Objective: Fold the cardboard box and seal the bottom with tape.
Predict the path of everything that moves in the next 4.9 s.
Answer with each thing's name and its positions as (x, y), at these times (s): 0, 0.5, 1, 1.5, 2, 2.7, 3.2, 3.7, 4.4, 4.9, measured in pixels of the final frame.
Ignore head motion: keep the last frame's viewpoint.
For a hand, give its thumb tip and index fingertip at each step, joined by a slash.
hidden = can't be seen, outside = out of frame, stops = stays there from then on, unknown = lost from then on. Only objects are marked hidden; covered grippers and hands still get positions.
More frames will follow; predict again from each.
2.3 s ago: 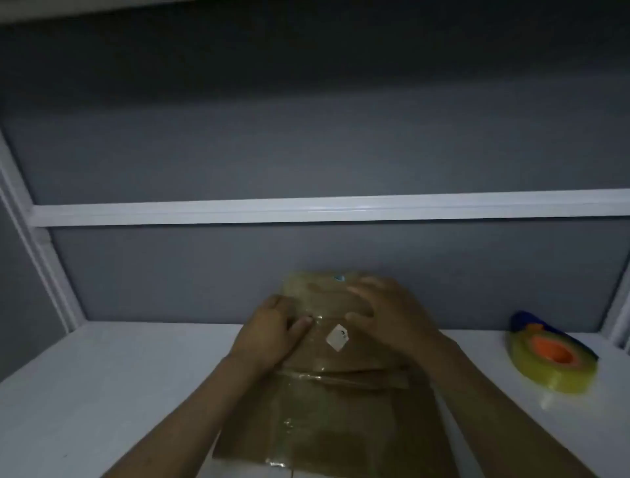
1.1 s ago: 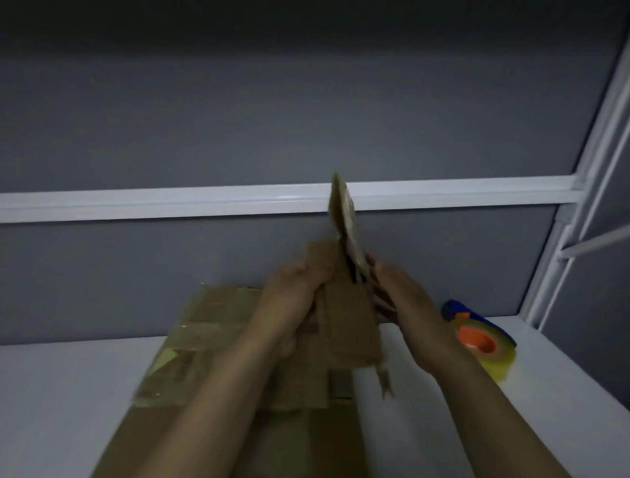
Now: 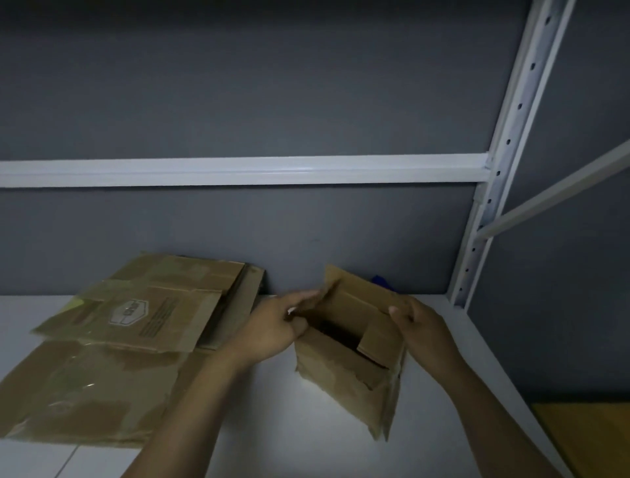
small brown cardboard box: (352, 350) (348, 362) (346, 353) (351, 343) (354, 342) (342, 346) (332, 348) stops
blue and orange tape dispenser with tape roll: (382, 283) (382, 283) (382, 283) (382, 283) (385, 309) (369, 287) (371, 289) (368, 293) (371, 295) (349, 308)
left hand: (306, 321)/(323, 290) (337, 330)/(319, 291) (333, 342)/(307, 277) (363, 361)/(358, 310) (362, 360)/(357, 313) (348, 341)/(331, 290) (335, 267)/(348, 279) (328, 264)/(335, 274) (282, 295)/(294, 301) (280, 317)/(287, 330)
right hand: (391, 305)/(386, 306) (373, 320)/(369, 314) (367, 339)/(358, 331) (377, 307)/(367, 304) (401, 310)/(410, 318) (378, 292)/(385, 246) (385, 298)/(381, 247) (381, 301)/(373, 248) (376, 290)/(356, 254) (335, 312)/(325, 283)

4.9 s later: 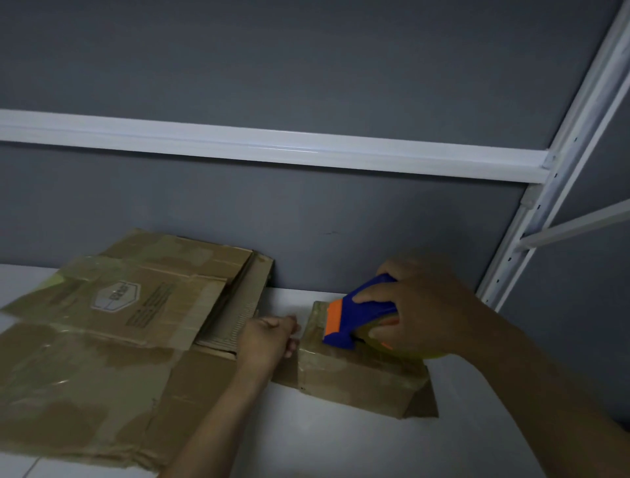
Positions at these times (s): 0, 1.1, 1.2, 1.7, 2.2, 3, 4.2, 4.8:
small brown cardboard box: (359, 370) (364, 363) (353, 358) (365, 360) (360, 347) (360, 334) (371, 348) (368, 340)
blue and orange tape dispenser with tape roll: (379, 317) (435, 320) (450, 325) (448, 348) (479, 362) (478, 403) (481, 397) (491, 397)
left hand: (292, 317)/(300, 334) (340, 365)/(338, 287) (329, 364)/(329, 287) (370, 381)/(361, 306) (347, 364)/(339, 293) (383, 358)/(371, 312) (373, 370)/(375, 306) (368, 372)/(382, 309)
right hand: (366, 322)/(351, 284) (416, 312)/(396, 288) (431, 318)/(407, 293) (419, 347)/(404, 312) (451, 357)/(448, 323) (454, 404)/(449, 352) (493, 368)/(491, 380) (386, 328)/(381, 350)

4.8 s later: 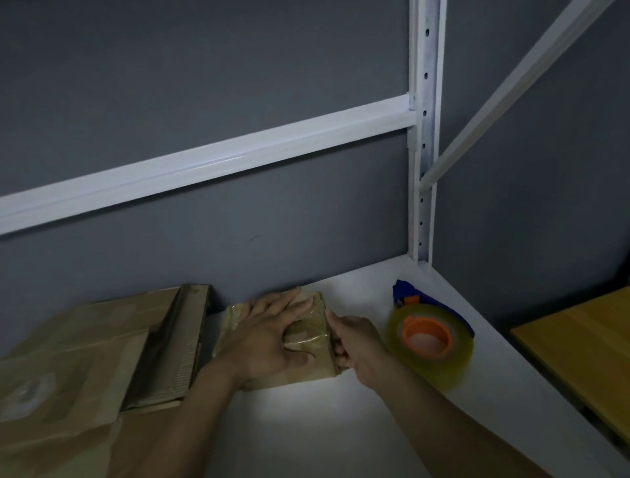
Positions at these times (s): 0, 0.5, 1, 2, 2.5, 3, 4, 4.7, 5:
small brown cardboard box: (281, 338) (277, 340) (262, 352) (278, 368) (278, 368) (278, 368) (255, 342) (272, 337) (275, 347)
blue and orange tape dispenser with tape roll: (428, 335) (428, 335) (428, 335) (383, 300) (358, 292) (383, 299) (349, 338) (370, 342) (375, 342)
left hand: (313, 360)/(313, 294) (312, 358)/(307, 293) (288, 355)/(255, 303) (374, 325)/(345, 280) (272, 243)/(309, 261) (247, 295)/(249, 300) (288, 333)/(263, 298) (307, 374)/(290, 305) (317, 380)/(293, 306)
right hand: (325, 310)/(326, 332) (314, 319)/(319, 302) (298, 303)/(312, 292) (397, 292)/(419, 286) (356, 302)/(356, 232) (380, 307)/(360, 257) (342, 341)/(324, 290) (352, 365)/(338, 310) (340, 332)/(337, 299)

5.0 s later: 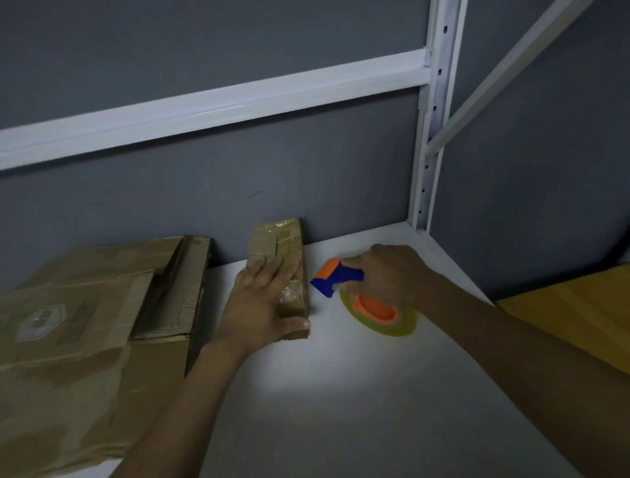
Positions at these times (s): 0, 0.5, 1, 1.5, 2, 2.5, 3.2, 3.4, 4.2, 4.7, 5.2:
small brown cardboard box: (279, 276) (281, 277) (275, 273) (269, 277) (268, 281) (266, 280) (269, 286) (264, 304) (290, 287) (298, 268) (294, 283)
blue and orange tape dispenser with tape roll: (369, 294) (390, 305) (395, 300) (395, 300) (395, 300) (395, 300) (395, 300) (395, 300) (395, 300) (386, 283) (357, 247)
left hand: (313, 323)/(293, 258) (285, 261)/(281, 248) (283, 265)/(281, 248) (280, 264)/(282, 259) (246, 305)/(261, 272) (268, 303)/(264, 273) (262, 300)/(263, 277) (258, 281)/(260, 281) (290, 301)/(274, 273) (339, 273)/(322, 259) (314, 243)/(310, 220)
right hand: (337, 282)/(336, 254) (373, 273)/(383, 284) (303, 267)/(300, 275) (295, 261)/(284, 249) (300, 298)/(287, 256) (291, 302)/(279, 266) (277, 296)/(272, 269) (294, 294)/(274, 283) (330, 258)/(324, 227) (397, 274)/(406, 268) (357, 246)/(360, 182)

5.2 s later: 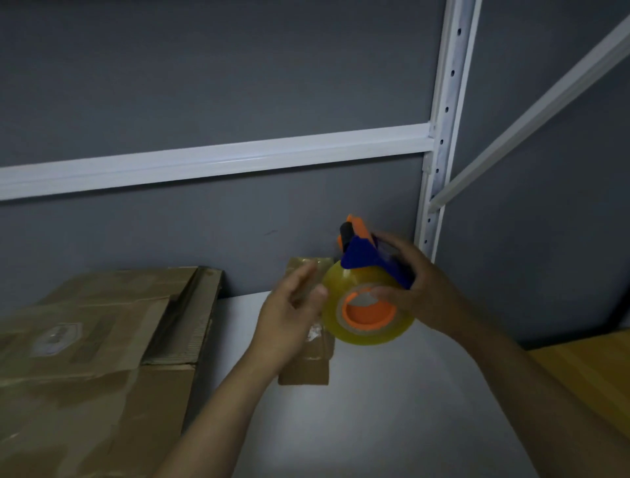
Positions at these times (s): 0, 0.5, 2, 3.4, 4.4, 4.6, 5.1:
small brown cardboard box: (309, 320) (309, 320) (299, 310) (289, 318) (290, 320) (290, 320) (278, 337)
blue and orange tape dispenser with tape roll: (367, 291) (386, 309) (390, 348) (399, 347) stops
left hand: (329, 284)/(326, 263) (268, 277)/(270, 281) (306, 350)/(300, 296) (292, 301)/(285, 286) (285, 349)/(280, 312) (292, 330)/(275, 319) (291, 350)/(286, 325)
right hand: (367, 290)/(371, 232) (374, 313)/(363, 258) (372, 345)/(359, 299) (316, 307)/(317, 296) (303, 347)/(298, 306) (286, 322)/(302, 310) (317, 320)/(308, 315)

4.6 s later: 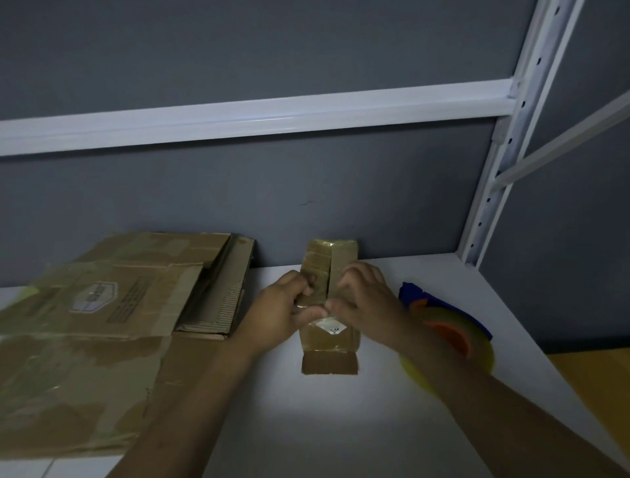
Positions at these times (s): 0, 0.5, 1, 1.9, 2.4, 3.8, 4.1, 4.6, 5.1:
small brown cardboard box: (329, 302) (316, 319) (321, 322) (317, 320) (328, 323) (311, 365) (300, 368) (299, 365) outside
left hand: (330, 312)/(311, 297) (330, 335)/(325, 306) (324, 329)/(302, 294) (266, 308)/(278, 295) (288, 336)/(274, 329) (279, 298)/(259, 302) (240, 309)/(221, 280) (248, 372)/(245, 356) outside
right hand: (324, 302)/(339, 291) (356, 302)/(346, 296) (337, 324)/(329, 290) (373, 283)/(361, 312) (384, 347)/(390, 327) (375, 343)/(365, 319) (344, 390)/(351, 322) (350, 360)/(348, 324) (34, 324)/(84, 279)

